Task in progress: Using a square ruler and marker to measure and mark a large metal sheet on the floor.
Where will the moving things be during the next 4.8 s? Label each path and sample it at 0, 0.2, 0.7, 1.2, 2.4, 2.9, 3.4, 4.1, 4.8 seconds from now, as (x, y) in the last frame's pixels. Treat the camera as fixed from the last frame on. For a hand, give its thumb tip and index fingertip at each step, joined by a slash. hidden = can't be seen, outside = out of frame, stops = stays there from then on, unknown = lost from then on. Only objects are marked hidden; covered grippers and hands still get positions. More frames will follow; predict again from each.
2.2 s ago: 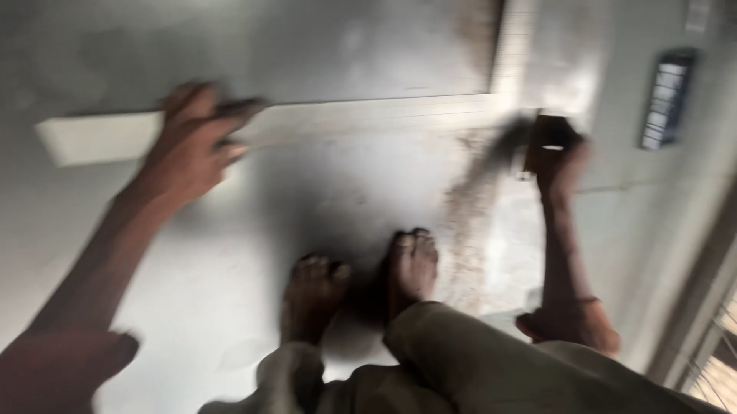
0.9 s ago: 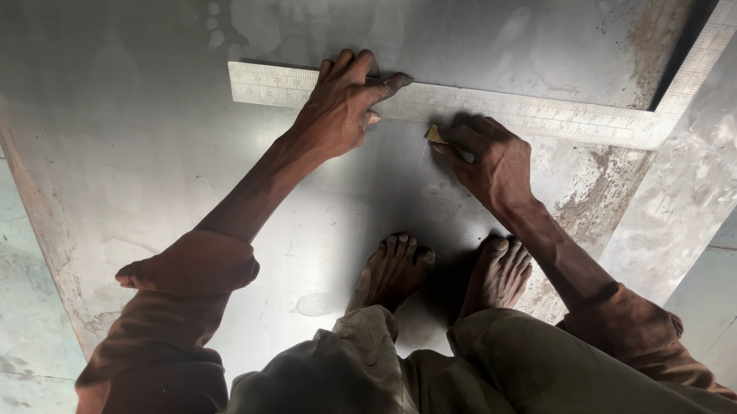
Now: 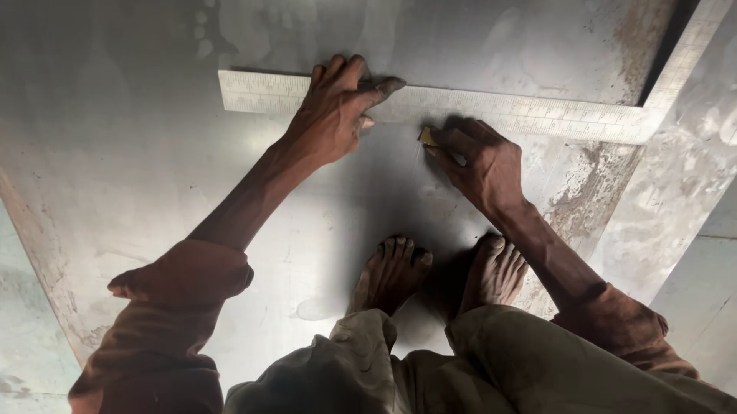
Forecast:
small brass scriber marker: (430, 138) (430, 140) (533, 142) (682, 128) (432, 137) (407, 245) (433, 142) (437, 147) (513, 160)
right hand: (434, 148)/(440, 138) (436, 150)/(439, 139) (556, 154)/(547, 147) (636, 150)/(666, 142) (441, 150)/(445, 138) (436, 208)/(440, 200) (436, 150)/(442, 143) (443, 154)/(443, 143) (522, 180)/(509, 168)

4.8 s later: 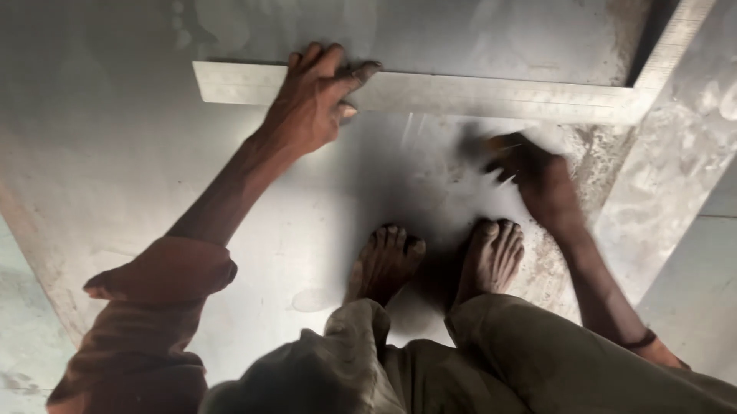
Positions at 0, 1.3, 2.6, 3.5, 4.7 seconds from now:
L-shaped steel square ruler: (489, 98) (501, 103) outside (339, 32) (118, 13)
small brass scriber marker: (495, 145) (630, 154) (583, 99) (418, 114) (701, 70)
left hand: (352, 117)/(372, 74) (352, 121)/(371, 76) (303, 129)/(269, 87) (308, 135)/(276, 98) (334, 87)/(319, 21)
right hand: (504, 165)/(492, 154) (638, 140)/(644, 136) (601, 98)/(578, 101) (430, 108)/(435, 102) (695, 74)/(699, 58)

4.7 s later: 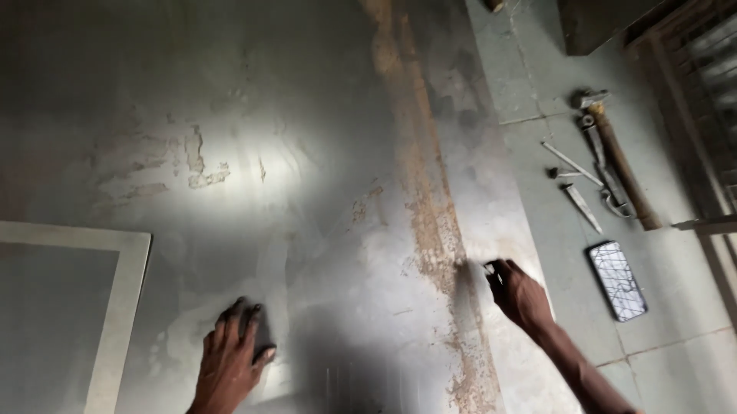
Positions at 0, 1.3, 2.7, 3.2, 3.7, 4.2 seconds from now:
small brass scriber marker: (495, 274) hidden outside outside outside outside
long narrow metal sheet with notched corners: (466, 155) (492, 250) outside outside outside (560, 170)
left hand: (271, 352)/(255, 311) (342, 379)/(335, 357) outside outside outside outside
right hand: (493, 278)/(491, 267) (540, 326)/(543, 315) outside outside outside (701, 113)/(675, 117)

